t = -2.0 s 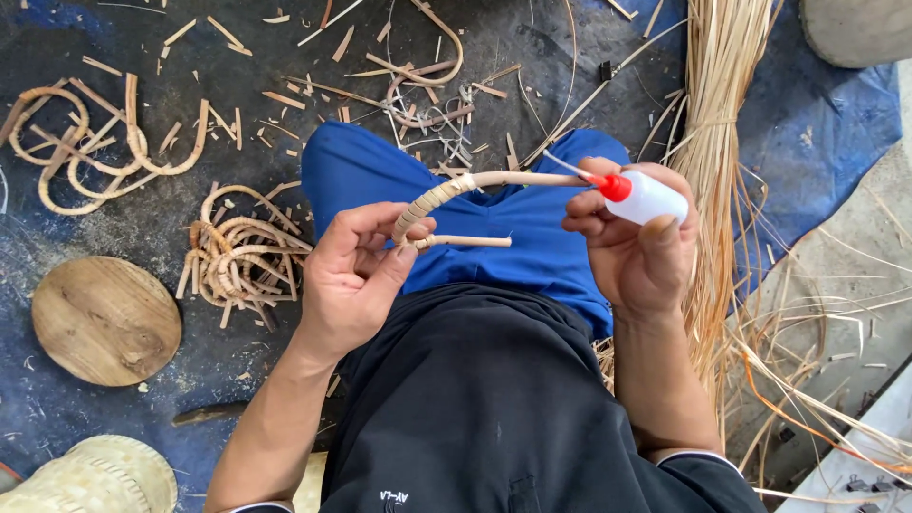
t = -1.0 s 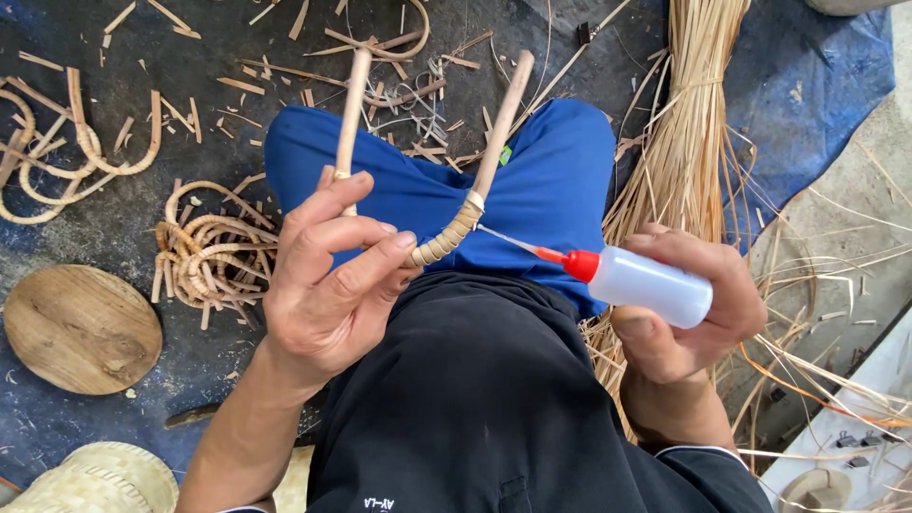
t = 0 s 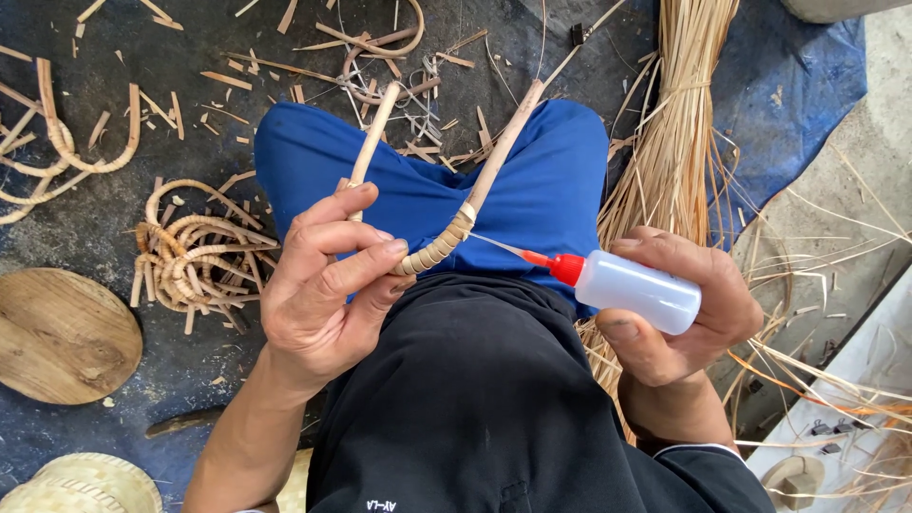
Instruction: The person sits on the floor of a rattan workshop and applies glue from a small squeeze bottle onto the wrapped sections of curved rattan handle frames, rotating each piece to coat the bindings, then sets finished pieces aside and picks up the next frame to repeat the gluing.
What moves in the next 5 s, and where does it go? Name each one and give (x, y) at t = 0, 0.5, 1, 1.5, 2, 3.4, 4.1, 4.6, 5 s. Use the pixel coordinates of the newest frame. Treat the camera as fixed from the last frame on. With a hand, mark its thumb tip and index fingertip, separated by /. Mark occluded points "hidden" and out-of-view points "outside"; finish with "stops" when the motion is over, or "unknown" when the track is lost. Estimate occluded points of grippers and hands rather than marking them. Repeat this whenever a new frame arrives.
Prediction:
glue squeeze bottle with red cap: (628, 288) (649, 284) (634, 281) (633, 282) (653, 270) (616, 285) (629, 249) (635, 152) (609, 145)
U-shaped wrapped rattan handle: (388, 271) (384, 273) (380, 277) (375, 277) (310, 190) (392, 334) (386, 319) (76, 192) (53, 221)
left hand: (416, 277)/(399, 251) (408, 278)/(389, 253) (404, 290)/(387, 258) (405, 285)/(385, 259) (309, 206)/(315, 187) (413, 354)/(405, 342) (420, 333)/(405, 320) (75, 205)/(84, 200) (174, 228)/(150, 216)
right hand: (617, 308)/(647, 244) (653, 317)/(653, 250) (627, 307)/(642, 243) (629, 307)/(648, 233) (662, 314)/(660, 238) (603, 314)/(620, 248) (615, 278)/(624, 227) (647, 176)/(639, 163) (634, 158)/(621, 136)

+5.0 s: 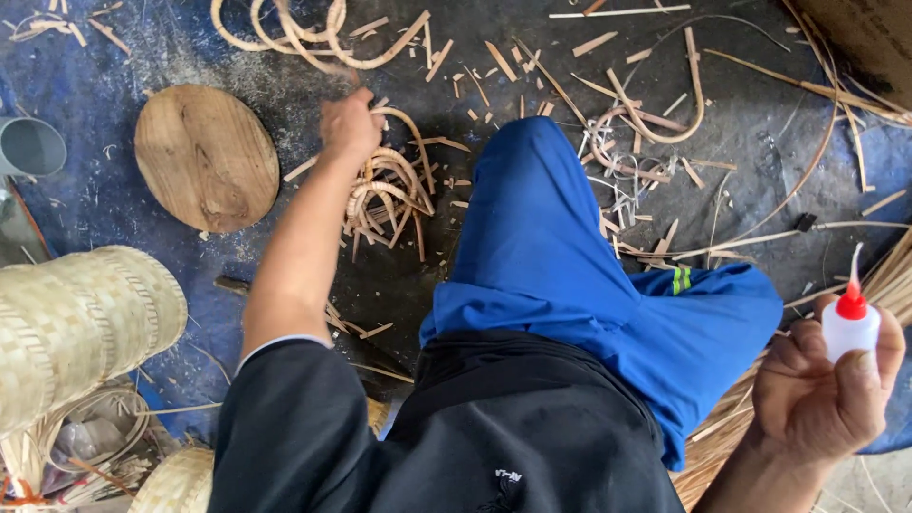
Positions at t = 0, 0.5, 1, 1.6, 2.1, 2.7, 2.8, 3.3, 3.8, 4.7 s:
glue squeeze bottle with red cap: (851, 328) (876, 329) (850, 341) (890, 451) (875, 449) (851, 448) (846, 444) (831, 441) (821, 443) (849, 442)
U-shaped wrapped rattan handle: (306, 51) (324, 29) stops
U-shaped wrapped rattan handle: (393, 113) (385, 99) (430, 121) (646, 228) (639, 235) (648, 263) (648, 263) (643, 263) stops
left hand: (382, 121)/(370, 99) (369, 116)/(374, 102) (427, 126)/(433, 109) (652, 227)/(651, 208) (635, 230)/(639, 228) (650, 267)/(646, 244) (648, 270)/(646, 243) stops
right hand: (873, 355)/(868, 329) outside/(885, 319) (871, 380)/(853, 349) outside/(872, 422) (899, 505)/(864, 415) (855, 486)/(849, 423) (848, 476)/(849, 416) (822, 458)/(854, 417) (805, 454)/(848, 422) (850, 455)/(872, 422)

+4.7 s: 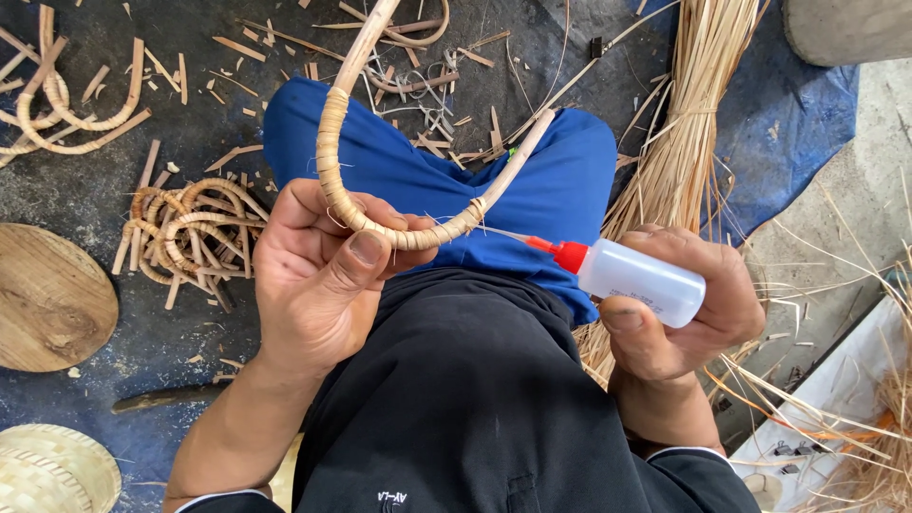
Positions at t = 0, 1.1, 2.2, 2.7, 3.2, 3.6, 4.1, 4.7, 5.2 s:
glue squeeze bottle with red cap: (633, 279) (626, 286) (643, 277) (635, 279) (686, 212) (635, 266) (631, 270) stops
left hand: (367, 237)/(359, 207) (367, 232)/(359, 203) (356, 223)/(362, 198) (351, 222)/(358, 197) (357, 218)/(368, 197) (351, 216)/(362, 195) (350, 220)/(357, 194) (356, 220)/(358, 196) (360, 216)/(365, 193)
right hand: (624, 298)/(653, 243) (612, 304)/(652, 247) (639, 297)/(659, 249) (619, 304)/(662, 244) (753, 217)/(673, 217) (638, 294)/(641, 241) (623, 287)/(643, 246) (613, 296)/(656, 240) (610, 283)/(661, 235)

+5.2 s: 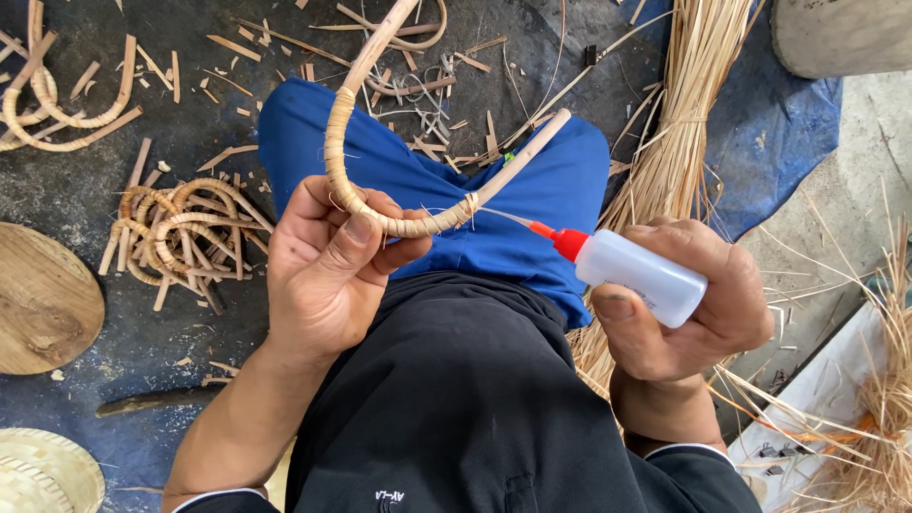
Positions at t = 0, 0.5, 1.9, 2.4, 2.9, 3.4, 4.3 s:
glue squeeze bottle with red cap: (633, 274) (710, 160) (696, 222) (643, 259) (639, 266) (632, 262) (686, 257)
U-shaped wrapped rattan handle: (366, 215) (357, 195) (353, 192) (359, 192) (354, 195) (343, 196) (395, 217)
left hand: (360, 217)/(364, 194) (346, 207)/(350, 193) (338, 194)/(349, 175) (343, 193)/(359, 178) (346, 196)/(361, 176) (344, 196)/(356, 174) (407, 226)/(388, 195)
right hand: (610, 283)/(658, 235) (720, 193)/(705, 137) (680, 249)/(710, 197) (611, 280)/(656, 215) (598, 280)/(651, 224) (591, 275)/(643, 223) (667, 284)/(690, 225)

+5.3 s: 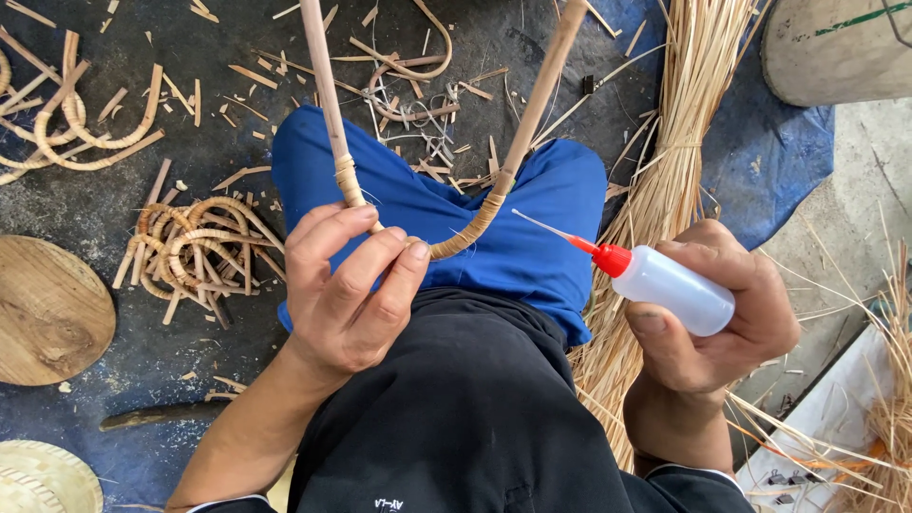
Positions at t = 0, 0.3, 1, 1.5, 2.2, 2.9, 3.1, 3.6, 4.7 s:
glue squeeze bottle with red cap: (665, 286) (658, 283) (658, 283) (699, 243) (664, 181) (679, 189) (698, 195) (730, 233) (654, 297)
U-shaped wrapped rattan handle: (406, 248) (412, 249) (413, 249) (387, 238) (35, 168) (35, 168) hidden hidden hidden
U-shaped wrapped rattan handle: hidden hidden hidden hidden hidden (166, 214) (144, 199) (355, 199) (390, 237)
left hand: (422, 242)/(424, 248) (429, 246)/(432, 248) (432, 249)/(437, 249) (424, 238)/(416, 229) (194, 207)/(182, 193) (180, 215)/(177, 213) (141, 190)/(125, 174) (345, 193)/(339, 173) (377, 233)/(371, 210)
right hand: (643, 304)/(681, 256) (631, 295)/(672, 254) (627, 289)/(669, 248) (683, 270)/(691, 234) (678, 207)/(658, 193) (704, 212)/(678, 196) (698, 221)/(679, 200) (790, 262)/(694, 235) (637, 319)/(662, 256)

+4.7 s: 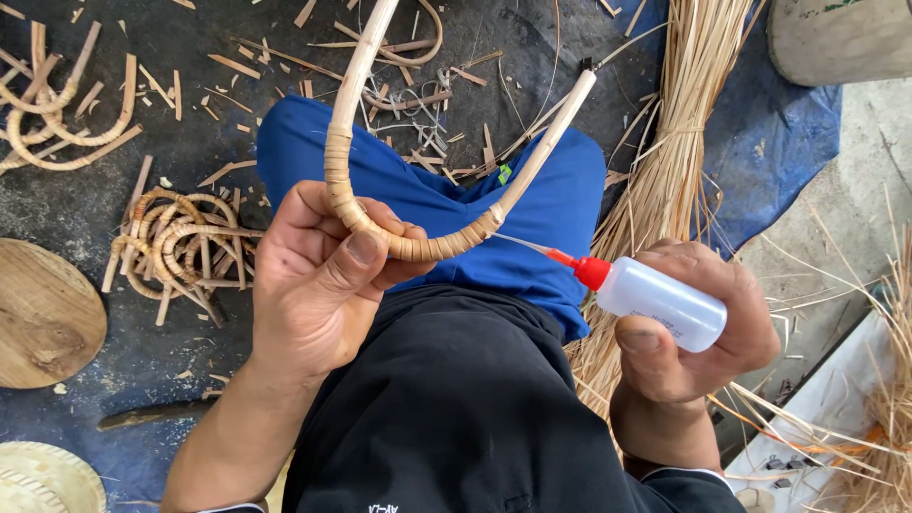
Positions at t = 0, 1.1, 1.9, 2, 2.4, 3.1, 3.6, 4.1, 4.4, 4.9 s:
glue squeeze bottle with red cap: (654, 301) (711, 280) (668, 293) (661, 291) (642, 282) (636, 279) (633, 280) (691, 250) (678, 223) (664, 173)
U-shaped wrapped rattan handle: (379, 239) (420, 254) (402, 249) (396, 246) (383, 248) (376, 254) (376, 252) (346, 228) (138, 156) (6, 154)
left hand: (366, 235)/(359, 211) (414, 250)/(406, 226) (425, 245)/(427, 246) (427, 244)/(429, 249) (418, 250)/(434, 257) (411, 247)/(429, 271) (409, 247)/(430, 267) (376, 222)/(377, 222) (152, 163)/(147, 177) (118, 194)/(111, 194)
right hand: (636, 325)/(662, 256) (739, 311)/(691, 265) (682, 326)/(660, 264) (675, 324)/(655, 264) (637, 300)/(640, 261) (626, 294)/(640, 259) (614, 292)/(639, 260) (697, 264)/(682, 233) (701, 250)/(663, 236) (692, 208)/(648, 225)

